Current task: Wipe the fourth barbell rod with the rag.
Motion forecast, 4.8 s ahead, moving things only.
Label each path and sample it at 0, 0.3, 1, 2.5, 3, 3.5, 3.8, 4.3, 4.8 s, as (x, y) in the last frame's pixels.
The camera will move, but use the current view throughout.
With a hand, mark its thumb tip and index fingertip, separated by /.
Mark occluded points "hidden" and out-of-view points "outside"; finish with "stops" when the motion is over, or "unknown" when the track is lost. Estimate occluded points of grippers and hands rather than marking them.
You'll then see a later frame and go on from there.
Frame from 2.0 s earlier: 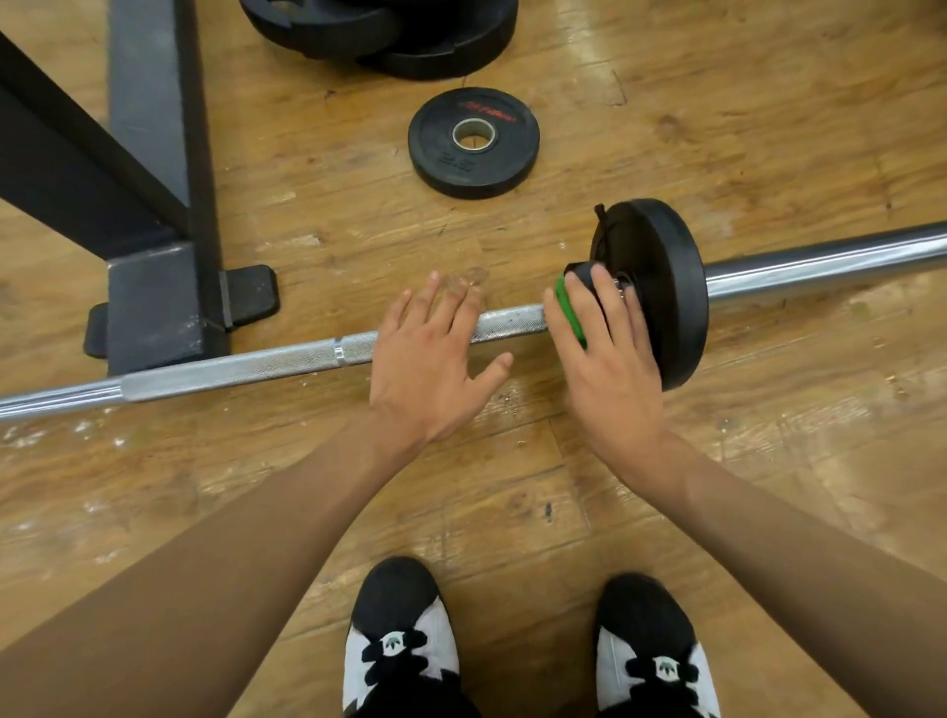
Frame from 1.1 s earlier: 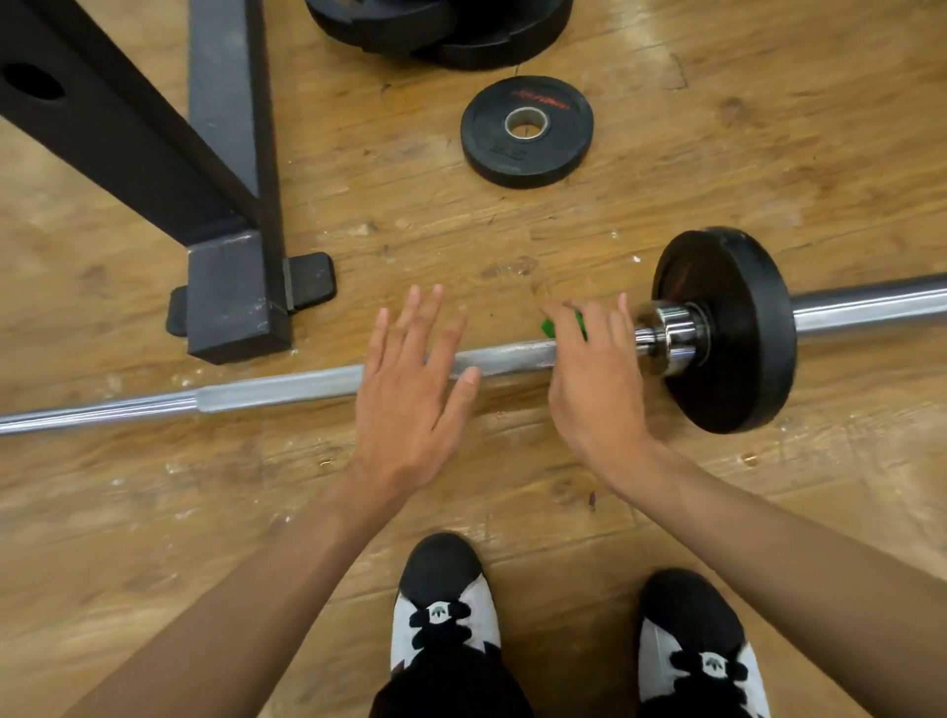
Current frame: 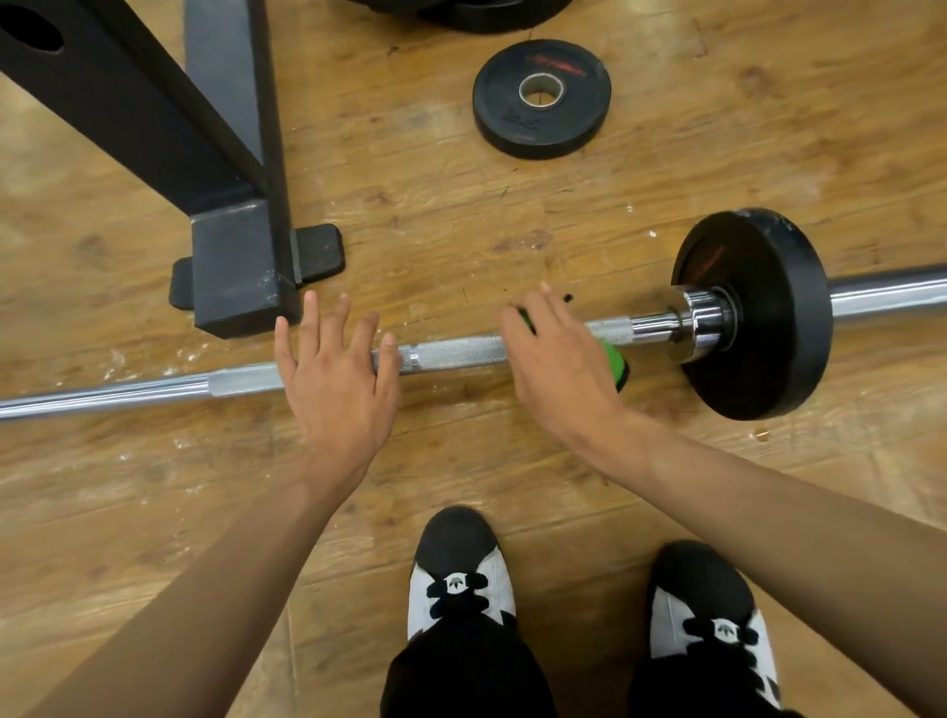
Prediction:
chrome barbell with black weight plate: (466, 352) (464, 352) (456, 350) (442, 335) (464, 329) (467, 330) (460, 340) (485, 346) (483, 388)
green rag with black trim: (584, 348) (534, 332) (554, 354) (545, 317) (584, 310) (602, 299) (540, 307) (589, 318) (592, 359)
left hand: (378, 331)/(365, 314) (378, 330)/(365, 313) (378, 326)/(367, 310) (390, 306)/(371, 298) (399, 308)/(373, 292) (398, 308)/(369, 295) (436, 324)/(414, 302) (436, 339)/(417, 320) (450, 395)/(414, 351)
right hand: (535, 356)/(513, 327) (565, 359)/(542, 295) (534, 378)/(536, 353) (461, 316)/(464, 294) (522, 303)/(536, 293) (573, 299)/(571, 270) (488, 311)/(487, 294) (532, 313)/(538, 293) (544, 367)/(546, 340)

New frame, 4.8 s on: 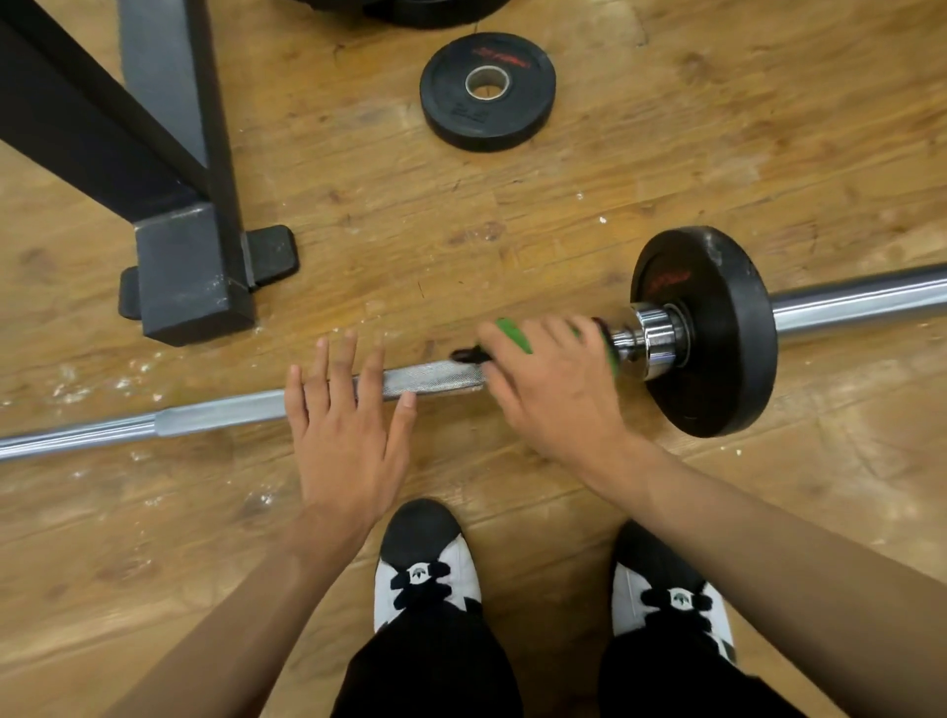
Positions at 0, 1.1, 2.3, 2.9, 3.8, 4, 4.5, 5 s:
chrome barbell with black weight plate: (436, 378) (451, 385) (422, 278) (428, 260) (415, 218) (423, 224) (442, 291) (456, 390)
green rag with black trim: (540, 342) (580, 352) (520, 250) (542, 233) (497, 190) (527, 189) (552, 253) (577, 356)
left hand: (402, 386)/(366, 345) (409, 404)/(369, 356) (374, 268)/(370, 277) (375, 251)/(358, 219) (379, 204)/(377, 211) (386, 214)/(381, 221) (406, 300)/(385, 271) (422, 423)/(401, 359)
right hand: (493, 352)/(495, 325) (523, 348)/(529, 333) (483, 282)/(465, 229) (529, 266)/(500, 204) (473, 219)/(454, 160) (471, 192)/(476, 175) (513, 250)/(518, 233) (541, 352)/(546, 328)

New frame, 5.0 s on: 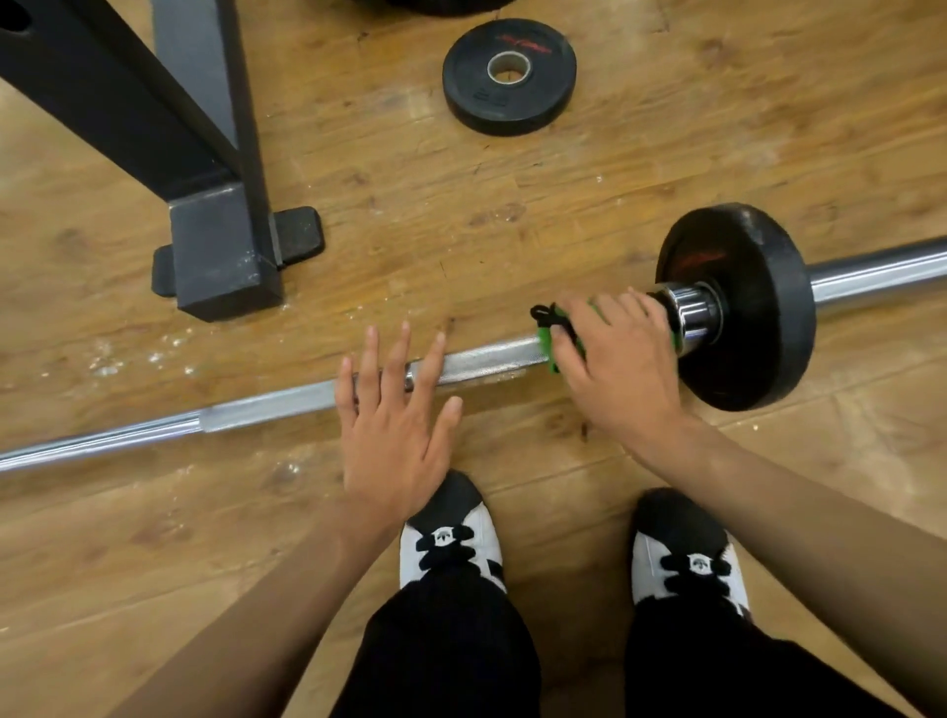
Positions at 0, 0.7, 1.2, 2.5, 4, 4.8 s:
chrome barbell with black weight plate: (481, 361) (460, 389) (389, 382) (406, 352) (390, 235) (374, 224)
green rag with black trim: (599, 329) (572, 353) (458, 349) (508, 322) (492, 206) (452, 194)
left hand: (448, 391)/(429, 330) (365, 393)/(344, 342) (360, 361)/(344, 323) (350, 367)/(328, 321) (326, 237)/(332, 223) (325, 220)/(327, 225)
right hand: (564, 324)/(568, 302) (523, 350)/(524, 333) (410, 360)/(419, 347) (454, 325)/(462, 302) (486, 228)/(439, 198) (439, 221)/(383, 180)

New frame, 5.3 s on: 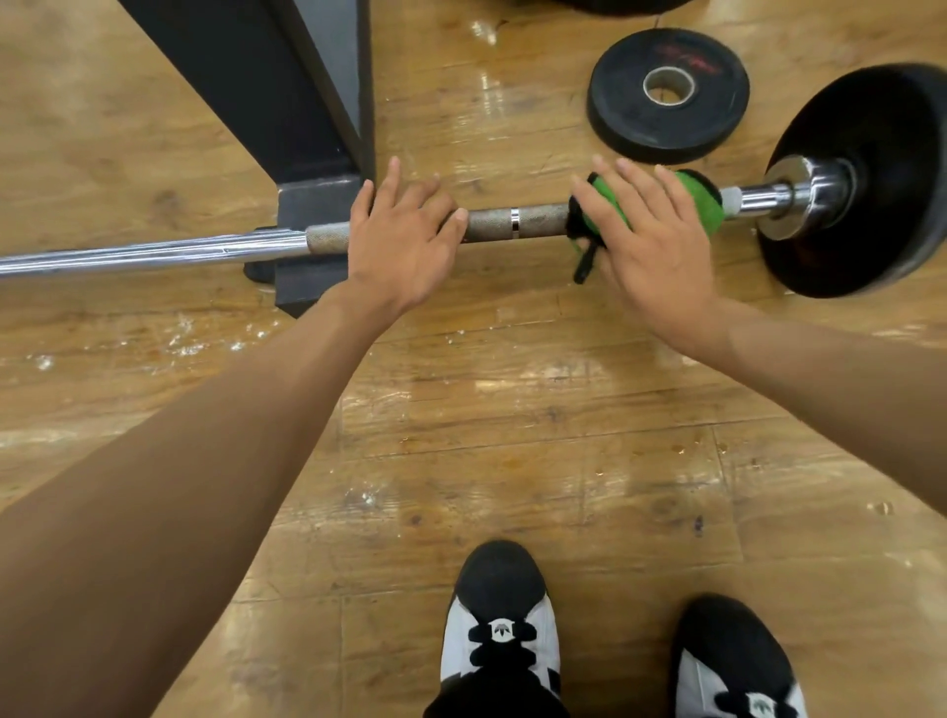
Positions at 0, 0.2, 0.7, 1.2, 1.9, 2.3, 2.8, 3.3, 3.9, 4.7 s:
chrome barbell with black weight plate: (515, 224) (481, 226) (519, 276) (526, 408) (531, 510) (529, 483) (506, 450) (473, 442) (376, 429) (384, 423)
green rag with black trim: (644, 207) (556, 216) (649, 269) (684, 394) (693, 497) (660, 473) (617, 439) (576, 425) (488, 414) (491, 404)
left hand: (453, 207)/(451, 213) (454, 209)/(452, 209) (459, 277)/(450, 269) (469, 441)/(450, 380) (473, 520)/(447, 450) (470, 489)/(444, 427) (467, 450)/(447, 393) (462, 437)/(457, 365) (328, 406)/(328, 355) (316, 404)/(313, 353)
right hand: (603, 230)/(588, 167) (509, 245)/(491, 175) (584, 263)/(591, 235) (642, 384)/(638, 365) (639, 480)/(639, 473) (607, 457)/(615, 453) (558, 436)/(566, 410) (511, 417)/(520, 402) (407, 421)/(416, 387) (459, 442)/(419, 377)

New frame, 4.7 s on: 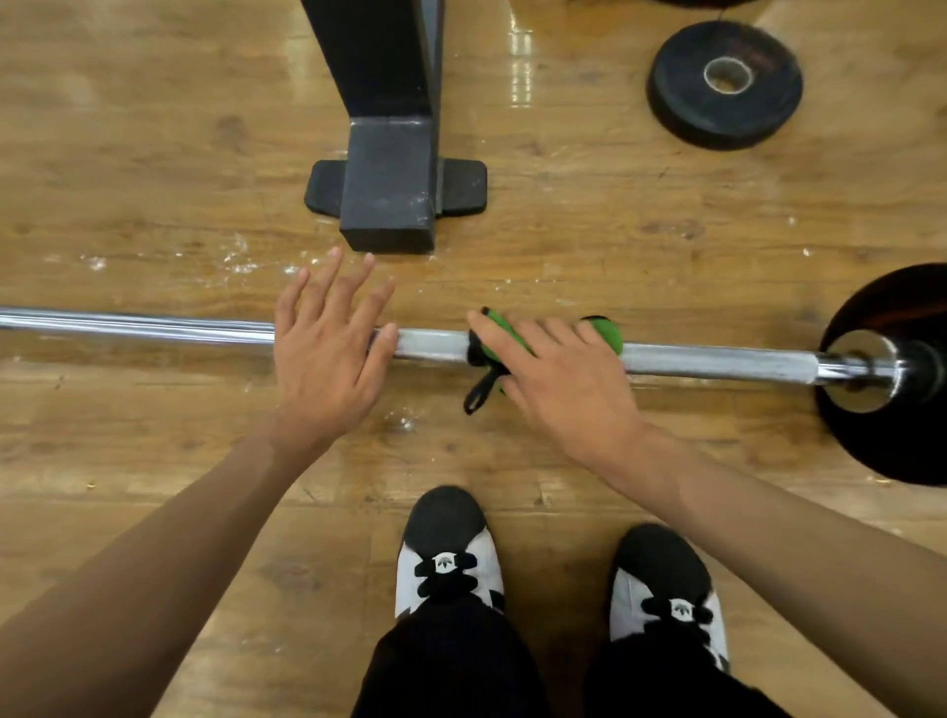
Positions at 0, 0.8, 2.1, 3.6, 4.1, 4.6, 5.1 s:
chrome barbell with black weight plate: (441, 345) (454, 311) (428, 275) (448, 434) (439, 399) (431, 342) (398, 308)
green rag with black trim: (545, 338) (613, 312) (536, 271) (600, 435) (561, 394) (536, 338) (478, 298)
left hand: (385, 314)/(381, 273) (353, 304)/(344, 247) (366, 276)/(359, 235) (355, 392)/(351, 338) (358, 358)/(353, 319) (370, 294)/(357, 269) (376, 276)/(367, 234)
right hand: (508, 372)/(481, 304) (572, 342)/(548, 275) (474, 289)/(471, 224) (554, 447)/(548, 395) (512, 436)/(496, 364) (492, 367)/(476, 301) (435, 331)/(409, 259)

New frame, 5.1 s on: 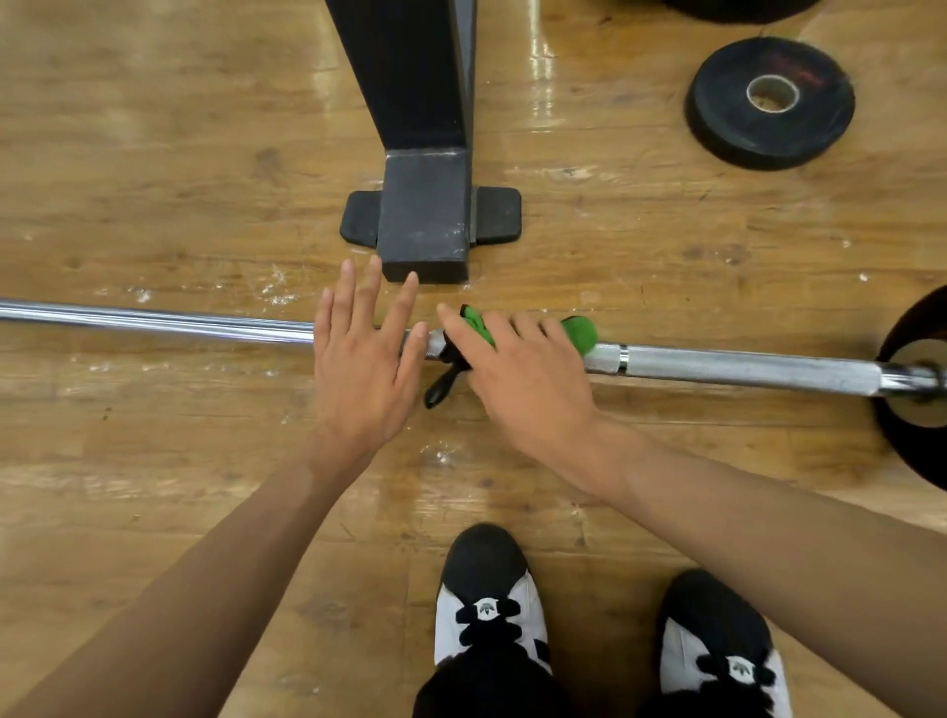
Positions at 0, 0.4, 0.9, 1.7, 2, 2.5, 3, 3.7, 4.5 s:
chrome barbell with black weight plate: (436, 345) (455, 325) (465, 302) (468, 278) (467, 294) (446, 329) (422, 323) (389, 314) (353, 314)
green rag with black trim: (518, 335) (577, 317) (619, 302) (580, 274) (575, 290) (576, 330) (575, 325) (510, 308) (437, 303)
left hand: (415, 316)/(405, 271) (408, 312)/(410, 267) (414, 288)/(422, 250) (415, 268)/(419, 254) (419, 288)/(414, 256) (428, 340)/(408, 288) (376, 326)/(378, 285) (373, 313)/(393, 277) (329, 298)/(340, 252)
right hand: (473, 367)/(448, 297) (531, 351)/(515, 283) (577, 336)/(544, 265) (516, 289)/(515, 221) (515, 315)/(512, 253) (506, 346)/(518, 300) (522, 348)/(524, 287) (447, 326)/(459, 278) (403, 335)/(381, 273)

